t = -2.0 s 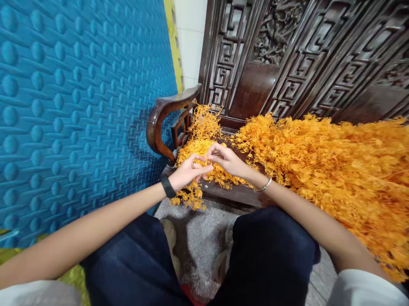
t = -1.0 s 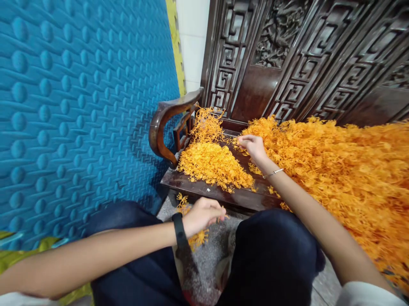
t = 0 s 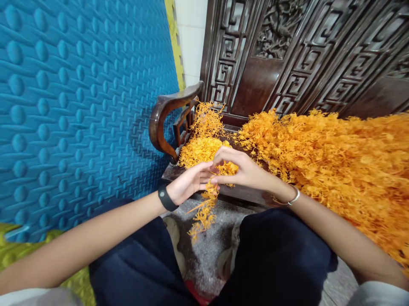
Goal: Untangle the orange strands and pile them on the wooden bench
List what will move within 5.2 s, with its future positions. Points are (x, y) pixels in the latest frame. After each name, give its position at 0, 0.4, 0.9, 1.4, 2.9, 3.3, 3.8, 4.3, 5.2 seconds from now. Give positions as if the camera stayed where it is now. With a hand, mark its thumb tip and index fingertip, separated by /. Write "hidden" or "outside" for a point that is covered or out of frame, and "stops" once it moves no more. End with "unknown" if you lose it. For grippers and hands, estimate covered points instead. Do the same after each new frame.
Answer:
orange branching strand: (206, 208) (199, 204) (200, 196) (195, 188) (195, 191) (199, 184) (200, 181) (198, 219) (207, 200)
left hand: (211, 163)/(218, 168) (222, 178)/(222, 172) (219, 171)/(215, 172) (213, 167)/(207, 168) (207, 167)/(198, 171) (202, 158)/(195, 164) (203, 154)/(195, 158) (214, 185)/(207, 191) (215, 195)/(213, 173)
right hand: (213, 183)/(214, 173) (213, 186)/(205, 180) (215, 169)/(218, 168) (210, 163)/(208, 162) (206, 158)/(209, 149) (202, 148)/(209, 142) (204, 140)/(198, 131) (227, 145)/(228, 144) (212, 194)/(201, 189)

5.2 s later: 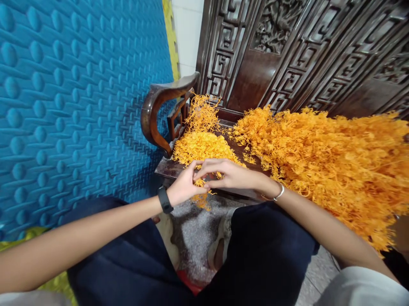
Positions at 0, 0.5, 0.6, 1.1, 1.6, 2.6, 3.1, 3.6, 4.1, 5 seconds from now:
orange branching strand: (201, 194) (200, 190) (200, 188) (201, 195) (202, 189) (197, 209) (202, 209) (203, 206) (199, 200) (203, 192)
left hand: (210, 190)/(208, 167) (214, 184)/(207, 173) (215, 189)/(208, 173) (215, 184)/(210, 170) (211, 170)/(207, 178) (213, 184)/(210, 193) (214, 186)/(211, 194) (214, 182)/(210, 191) (211, 166)/(205, 173) (213, 169)/(212, 151)
right hand: (206, 188)/(196, 183) (209, 164)/(208, 167) (205, 177)/(203, 175) (207, 173)/(206, 176) (208, 165)/(210, 164) (226, 138)/(228, 136) (225, 137)/(223, 137) (221, 139)/(220, 138) (215, 141)/(215, 142) (208, 176)/(201, 172)

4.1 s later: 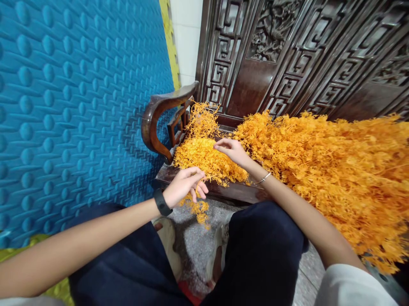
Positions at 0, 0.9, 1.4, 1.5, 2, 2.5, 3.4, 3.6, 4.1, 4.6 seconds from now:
orange branching strand: (197, 207) (201, 198) (200, 189) (200, 191) (193, 196) (194, 195) (189, 195) (183, 217) (195, 197) (195, 188)
left hand: (209, 173)/(204, 179) (210, 176)/(210, 157) (208, 172)/(199, 160) (209, 173)/(199, 160) (205, 164)/(197, 169) (206, 165)/(199, 170) (200, 159)/(189, 166) (202, 171)/(194, 176) (196, 180)/(198, 175) (197, 169)/(196, 168)
right hand: (214, 147)/(214, 148) (206, 183)/(200, 179) (205, 173)/(203, 170) (206, 171)/(203, 168) (203, 167)/(202, 162) (202, 169)/(207, 155) (236, 128)/(240, 127) (230, 139)/(235, 138) (221, 145)/(218, 143) (201, 182)/(195, 179)

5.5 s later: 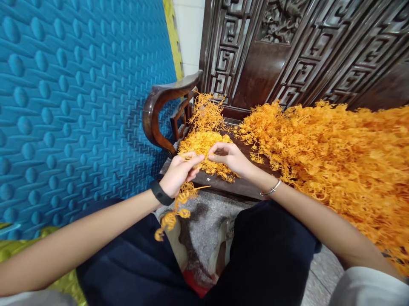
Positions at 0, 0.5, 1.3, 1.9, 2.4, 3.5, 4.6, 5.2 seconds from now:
orange branching strand: (181, 199) (183, 187) (184, 223) (204, 204) (200, 194) (201, 184) (190, 175) (193, 159)
left hand: (206, 156)/(193, 167) (204, 154)/(191, 156) (214, 185)/(206, 195) (212, 180)/(206, 187) (201, 169)/(197, 169) (203, 148)/(205, 136) (202, 151)/(194, 148) (206, 125)/(200, 122)
right hand: (206, 158)/(210, 158) (204, 147)/(209, 147) (245, 125)/(245, 127) (228, 141)/(229, 140) (230, 145)/(231, 143) (199, 173)/(214, 167) (200, 137)/(204, 141) (201, 113)/(204, 119)

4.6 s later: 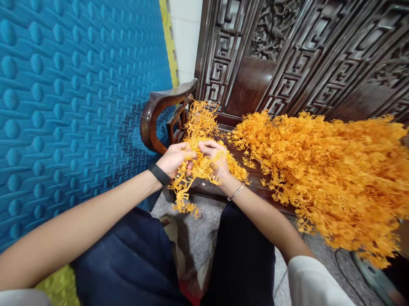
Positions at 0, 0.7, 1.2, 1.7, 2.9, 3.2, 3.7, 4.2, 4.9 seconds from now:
orange branching strand: (187, 180) (190, 164) (196, 158) hidden (204, 150) (207, 137) (203, 132) (198, 124) (230, 133)
left hand: (200, 157)/(192, 153) (203, 132)/(198, 128) (201, 131)/(197, 129) unknown
right hand: (198, 143)/(201, 147) (199, 120)/(201, 126) (199, 128)/(198, 129) (258, 128)/(257, 131) (216, 167)/(214, 169) (219, 163)/(217, 159) (225, 157)/(220, 144) (217, 131)/(219, 133) (223, 129)/(227, 126)

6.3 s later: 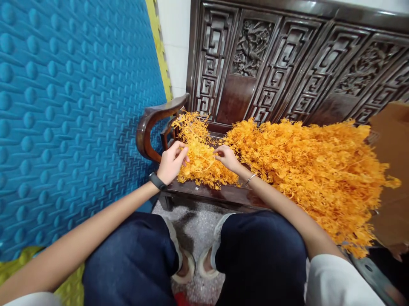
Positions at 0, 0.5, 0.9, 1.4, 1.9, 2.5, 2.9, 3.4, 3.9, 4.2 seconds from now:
orange branching strand: (194, 149) (189, 145) (194, 141) (186, 160) (175, 204) (190, 190) (193, 188) (192, 183) (206, 180) (188, 184)
left hand: (191, 149)/(189, 152) (188, 153)/(185, 155) (197, 152)/(196, 153) (201, 161)/(190, 173) (203, 158)/(196, 172) (195, 164)/(188, 176) (197, 162)/(196, 170) (189, 150)/(188, 150) (195, 161)/(191, 158) (200, 165)/(197, 167)
right hand: (214, 157)/(213, 155) (205, 142)/(204, 149) (205, 144)/(207, 142) (201, 152)/(198, 149) (200, 153)/(207, 153) (219, 154)/(224, 151) (213, 150)/(218, 150) (192, 179)/(191, 173) (198, 164)/(198, 159) (195, 162)/(202, 162)

